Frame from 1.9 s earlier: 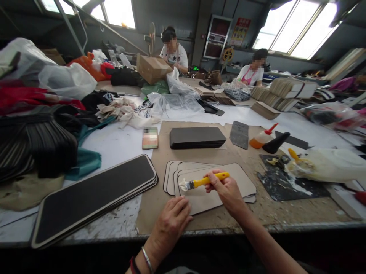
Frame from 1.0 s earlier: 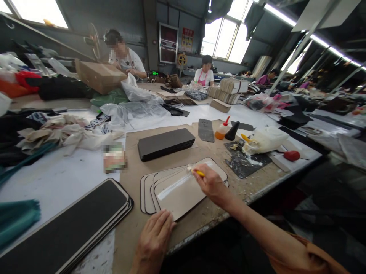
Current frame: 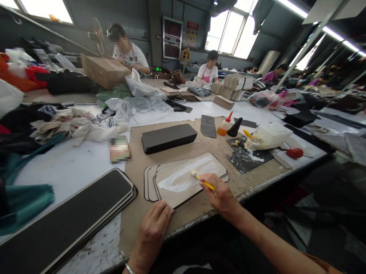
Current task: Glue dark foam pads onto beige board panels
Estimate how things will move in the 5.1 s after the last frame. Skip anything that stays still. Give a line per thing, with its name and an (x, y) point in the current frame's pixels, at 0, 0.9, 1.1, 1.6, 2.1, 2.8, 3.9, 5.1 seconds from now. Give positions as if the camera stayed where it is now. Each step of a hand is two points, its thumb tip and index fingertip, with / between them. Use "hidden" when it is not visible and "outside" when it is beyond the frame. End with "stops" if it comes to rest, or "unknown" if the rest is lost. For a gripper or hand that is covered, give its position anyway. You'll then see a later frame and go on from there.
yellow-handled glue brush: (204, 182) (243, 173) (227, 173) (187, 168) (225, 161) (233, 161) (194, 132) (189, 130)
dark foam pad: (169, 135) (169, 135) (169, 135) (169, 135) (169, 135) (169, 135) (171, 132) (170, 124)
left hand: (169, 214)/(172, 208) (170, 212)/(174, 210) (170, 213)/(173, 211) (170, 211)/(173, 210) (170, 212)/(174, 208) (168, 213)/(173, 208) (153, 151)/(152, 145) (155, 128)/(155, 131)
right hand: (204, 183)/(199, 180) (244, 171)/(244, 171) (227, 169)/(226, 170) (189, 165)/(188, 165) (224, 158)/(223, 159) (234, 157)/(233, 158) (192, 134)/(192, 135) (178, 131)/(179, 132)

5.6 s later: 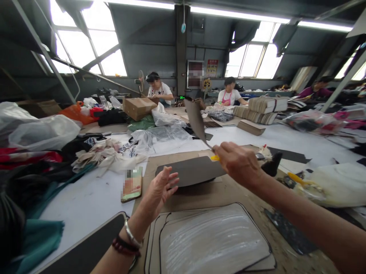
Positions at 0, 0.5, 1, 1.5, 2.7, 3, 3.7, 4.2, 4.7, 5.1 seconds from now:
yellow-handled glue brush: (237, 157) (224, 183) (236, 170) (250, 198) (261, 226) (258, 225) (263, 231) (268, 227) (255, 224) (258, 225)
beige board panel: (213, 242) (213, 242) (213, 242) (213, 242) (215, 244) (211, 248) (209, 250) (214, 244) (207, 247) (203, 250)
dark foam pad: (196, 122) (175, 172) (172, 163) (175, 201) (214, 246) (212, 249) (212, 254) (214, 249) (209, 251) (203, 255)
left hand: (166, 167)/(174, 169) (189, 175)/(184, 171) (154, 171)/(150, 159) (167, 210)/(159, 198) (167, 254)/(164, 272) (169, 260)/outside outside outside/(163, 271) (165, 267)/(158, 263) outside
right hand: (218, 151)/(215, 151) (199, 189)/(197, 191) (220, 164)/(220, 166) (222, 185)/(233, 192) (250, 225)/(256, 232) (250, 225)/(255, 232) (260, 232)/(263, 237) (257, 226)/(261, 235) (254, 225)/(255, 231) (250, 225)/(255, 234)

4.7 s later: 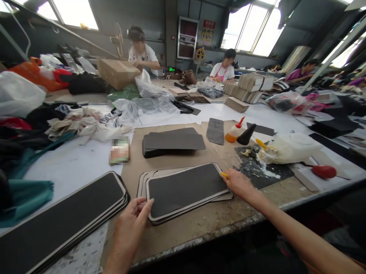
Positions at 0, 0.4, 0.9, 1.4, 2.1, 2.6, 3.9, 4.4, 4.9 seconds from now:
yellow-handled glue brush: (225, 176) (227, 176) (224, 179) (223, 179) (232, 187) (230, 185) (231, 187) (229, 186) (229, 181)
beige board panel: (188, 191) (183, 193) (179, 198) (178, 199) (180, 198) (182, 193) (179, 196) (181, 194) (178, 192)
dark foam pad: (188, 190) (184, 192) (180, 198) (179, 198) (180, 197) (183, 193) (179, 196) (181, 194) (179, 191)
left hand: (153, 200)/(148, 201) (150, 207)/(146, 210) (145, 214)/(142, 215) (144, 215)/(141, 215) (144, 207)/(139, 217) (140, 206)/(136, 219) (146, 204)/(141, 214) (145, 203)/(141, 214) (126, 208)/(126, 219)
right hand: (224, 176)/(225, 180) (221, 176)/(224, 182) (216, 183)/(220, 184) (216, 184)/(221, 185) (213, 182)/(221, 184) (212, 182)/(220, 184) (214, 184)/(224, 186) (214, 184)/(222, 185) (210, 176)/(219, 179)

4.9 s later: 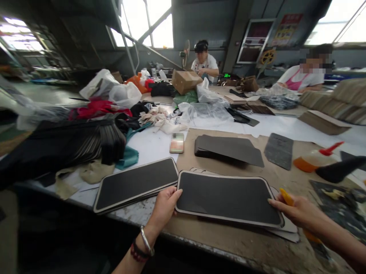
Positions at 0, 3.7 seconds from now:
yellow-handled glue brush: (299, 217) outside
beige board panel: (226, 199) (153, 175)
dark foam pad: (226, 198) (153, 175)
right hand: (267, 199)/(280, 208) (352, 209)/(340, 223)

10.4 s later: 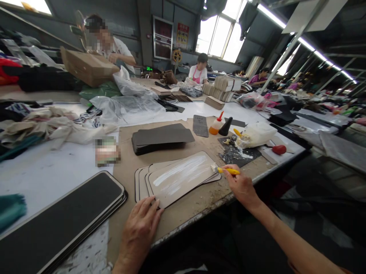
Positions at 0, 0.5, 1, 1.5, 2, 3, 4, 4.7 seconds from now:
yellow-handled glue brush: (225, 170) (184, 197) (186, 175) (200, 157) (222, 156) (224, 173) (214, 151) (211, 170)
right hand: (224, 170)/(223, 170) (185, 196)/(182, 194) (183, 174)/(183, 174) (200, 154)/(200, 156) (222, 154)/(221, 155) (224, 170)/(223, 172) (211, 149)/(211, 151) (212, 169)/(211, 170)

